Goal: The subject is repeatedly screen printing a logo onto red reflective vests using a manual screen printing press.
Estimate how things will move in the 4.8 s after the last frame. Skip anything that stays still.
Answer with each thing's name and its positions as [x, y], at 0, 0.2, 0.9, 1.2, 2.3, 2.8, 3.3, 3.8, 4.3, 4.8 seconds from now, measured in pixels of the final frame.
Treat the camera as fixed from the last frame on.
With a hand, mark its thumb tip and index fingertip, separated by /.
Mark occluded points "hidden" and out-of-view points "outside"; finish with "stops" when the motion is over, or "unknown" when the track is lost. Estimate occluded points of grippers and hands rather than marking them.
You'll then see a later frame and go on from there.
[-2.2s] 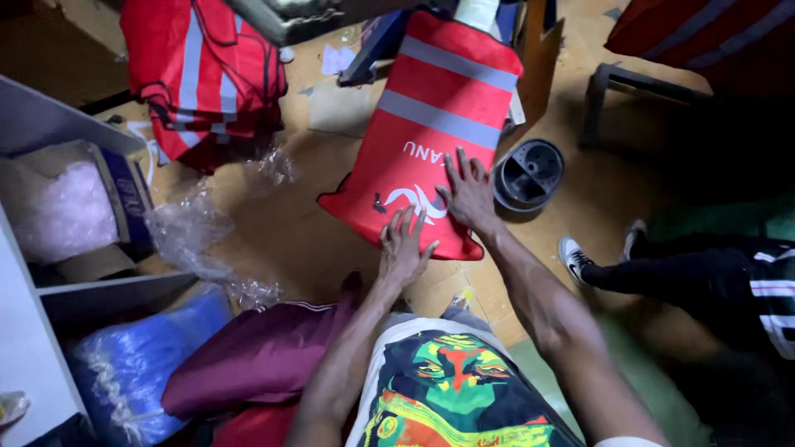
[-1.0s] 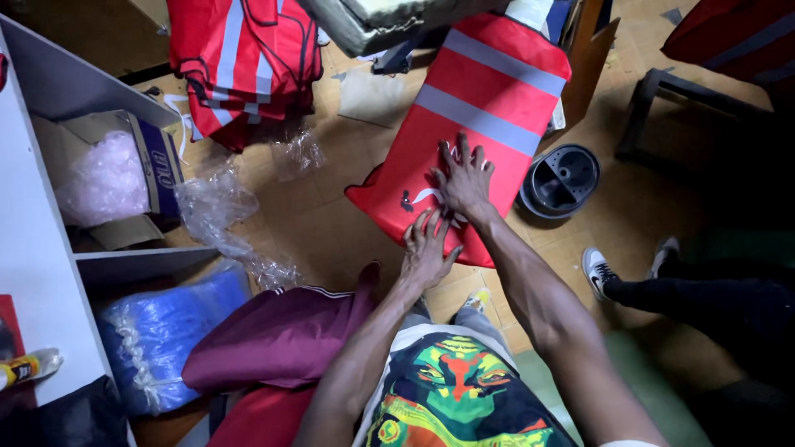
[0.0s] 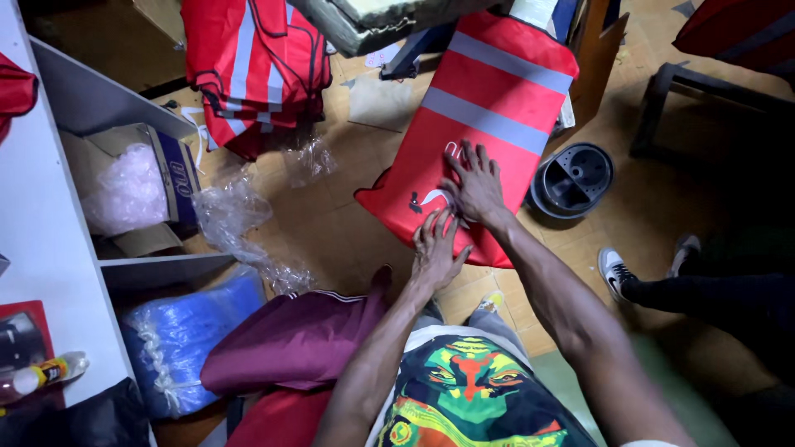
red reflective vest with white KANU logo: [475, 143] [474, 137] [544, 106] [458, 196] [454, 152] [513, 146] [717, 151] outside stops
left hand: [471, 249]/[456, 220] [471, 249]/[461, 213] [460, 152]/[448, 138] [447, 152]/[430, 141] [437, 151]/[438, 140] [460, 171]/[459, 161] [412, 234]/[414, 238] [446, 245]/[449, 237] [508, 237]/[515, 229] [487, 245]/[492, 237]
right hand: [442, 180]/[445, 153] [466, 187]/[477, 162] [475, 188]/[489, 163] [468, 203]/[486, 179] [452, 197]/[478, 163] [529, 216]/[546, 191] [572, 269]/[572, 263] [615, 256]/[613, 255] [622, 246]/[617, 240] [567, 239]/[563, 233]

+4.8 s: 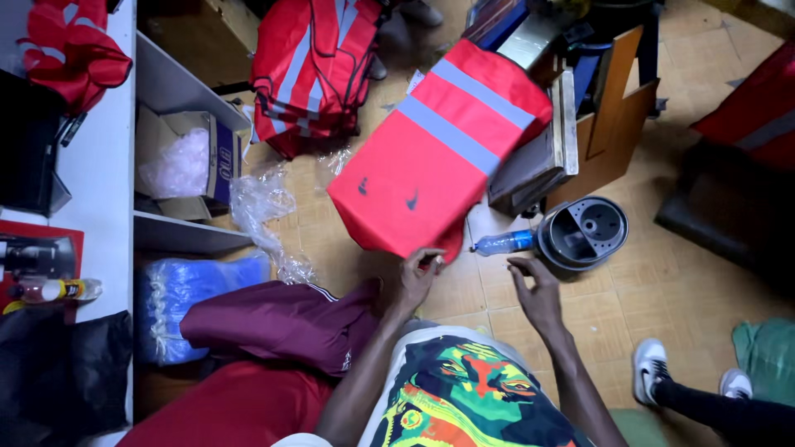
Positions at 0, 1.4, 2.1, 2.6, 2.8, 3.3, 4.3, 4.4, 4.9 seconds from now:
red reflective vest with black marks: hidden [432, 152] [432, 152] [432, 152] [432, 152] [432, 152] [458, 138] [456, 131] [446, 111]
left hand: [439, 259]/[445, 253] [448, 245]/[459, 242] [443, 254]/[455, 251] [447, 259]/[457, 255] [448, 261]/[458, 258] [440, 264]/[450, 262] [394, 185]/[399, 169] [393, 184]/[398, 167] [402, 158]/[416, 142]
right hand: [510, 268]/[506, 260] [580, 297]/[573, 286] [555, 290]/[546, 282] [550, 294]/[541, 286] [545, 297]/[535, 288] [503, 289]/[493, 282] [431, 248]/[443, 223] [432, 241]/[444, 217] [450, 198]/[465, 176]

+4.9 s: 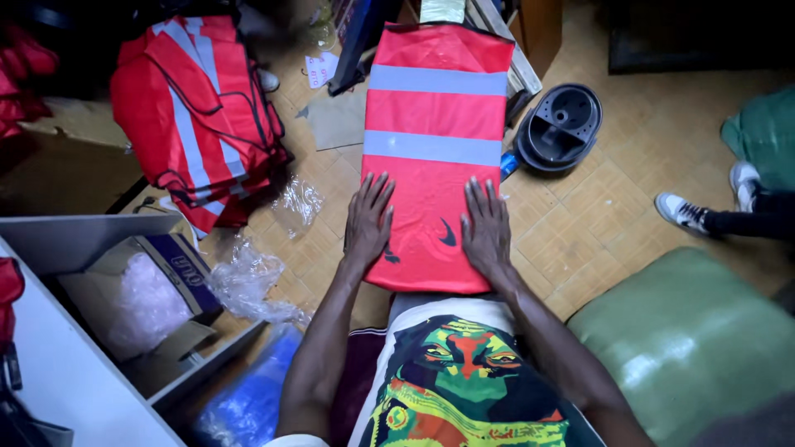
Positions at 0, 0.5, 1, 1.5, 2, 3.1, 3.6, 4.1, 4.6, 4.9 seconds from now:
red reflective vest with black marks: [435, 159] [421, 141] [430, 134] [437, 121] [431, 111] [416, 159] [416, 142] [406, 133] [333, 128] [241, 120]
left hand: [391, 207]/[395, 183] [401, 129]/[404, 104] [387, 40]/[395, 32] [375, 10]/[371, 14] [409, 140]/[407, 109] [373, 163]/[375, 177] [403, 172]/[402, 144] [360, 164]/[346, 143] [441, 213]/[456, 192] [443, 214]/[447, 183]
right hand: [463, 216]/[464, 186] [478, 122]/[480, 94] [503, 59]/[504, 41] [535, 22]/[536, 20] [476, 135]/[480, 105] [492, 191]/[496, 167] [458, 190]/[463, 167] [455, 189]/[458, 165] [456, 164]/[448, 133] [487, 158]/[468, 132]

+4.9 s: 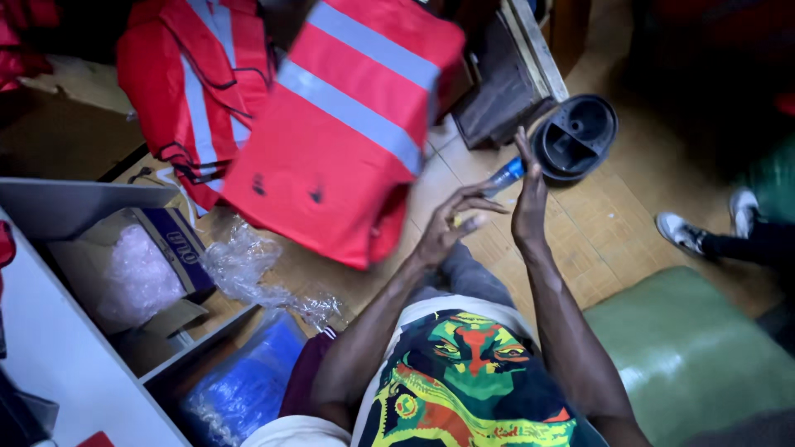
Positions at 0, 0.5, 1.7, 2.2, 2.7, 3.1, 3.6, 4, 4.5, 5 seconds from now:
red reflective vest with black marks: hidden outside [506, 171] [481, 162] [473, 163] [476, 173] [474, 170] [484, 153] [484, 179] [487, 192]
left hand: [484, 217]/[489, 185] [466, 199]/[478, 230] [482, 177]/[477, 147] [437, 95]/[413, 69] [422, 63]/[420, 70] [425, 80]/[422, 85] [416, 68]/[425, 63] [439, 125]/[436, 103] [426, 201]/[421, 169] [381, 277]/[392, 279]
right hand: [537, 164]/[516, 134] [563, 197]/[554, 179] [505, 190]/[502, 162] [547, 97]/[553, 110] [548, 75]/[549, 78] [544, 88]/[555, 91] [567, 76]/[561, 68] [506, 142]/[508, 112] [541, 212]/[556, 183] [543, 293]/[540, 278]

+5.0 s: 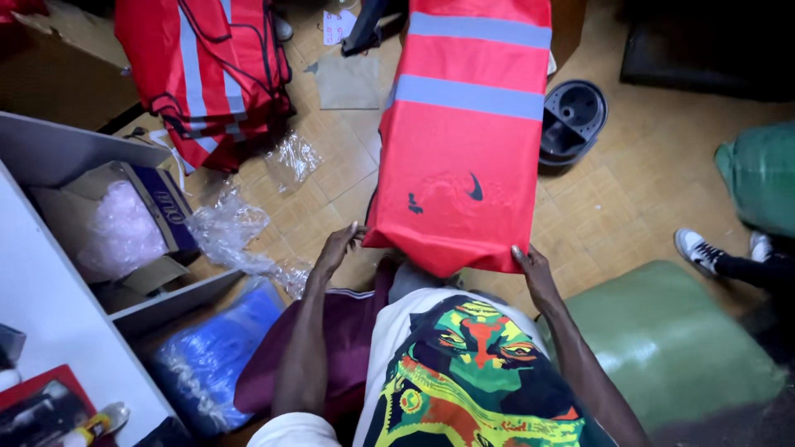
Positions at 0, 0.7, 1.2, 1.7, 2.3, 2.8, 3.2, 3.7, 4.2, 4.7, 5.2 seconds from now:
red reflective vest with black marks: [462, 134] [452, 168] [449, 158] [458, 132] [461, 127] [457, 123] [456, 122] [455, 117] [453, 114] [460, 121] [468, 119]
left hand: [356, 222]/[368, 229] [348, 287]/[343, 257] [350, 267]/[350, 262] [342, 219]/[342, 201] [368, 161]/[365, 165] [381, 171]/[383, 174] [359, 160]/[365, 160] [395, 162]/[391, 145] [383, 160]/[382, 145] [388, 150]/[386, 145] [475, 160]/[458, 139]
right hand: [513, 247]/[513, 235] [521, 302]/[525, 285] [519, 293]/[520, 286] [530, 249]/[527, 250] [534, 188]/[531, 199] [510, 189]/[505, 203] [520, 192]/[517, 190] [460, 188]/[518, 155] [463, 191]/[492, 167] [533, 200]/[524, 216] [567, 230]/[564, 227]

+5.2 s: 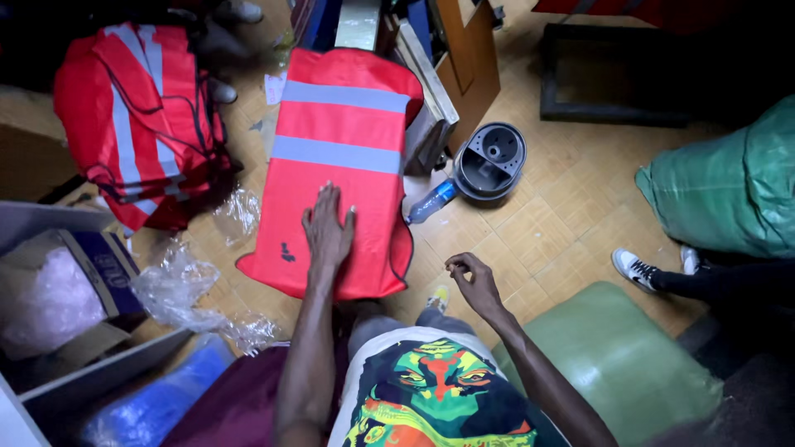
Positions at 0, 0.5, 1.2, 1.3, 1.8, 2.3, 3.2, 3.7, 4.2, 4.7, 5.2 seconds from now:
red reflective vest with white KANU logo: [621, 10] [621, 10] [621, 10] [621, 10] [411, 180] [357, 184] [353, 182] [350, 187] [352, 186] [349, 183] [343, 184]
red reflective vest with black marks: [335, 174] [245, 159] [107, 75] [107, 75] hidden hidden hidden hidden hidden hidden hidden
left hand: [352, 209]/[338, 191] [338, 219]/[334, 213] [389, 264]/[392, 248] [394, 266]/[398, 250] [387, 266]/[376, 238] [326, 250]/[320, 230] [330, 257]/[316, 233] [324, 257]/[314, 238] [351, 247]/[313, 226] [344, 247]/[311, 225] [318, 254]/[297, 228]
right hand: [451, 266]/[447, 265] [432, 269]/[433, 266] [417, 267]/[416, 266] [420, 267]/[419, 263] [434, 273]/[441, 247] [396, 282]/[398, 253] [380, 262]/[378, 237] [361, 290]/[354, 261] [367, 275]/[357, 247] [358, 274]/[353, 244] [344, 266]/[344, 242]

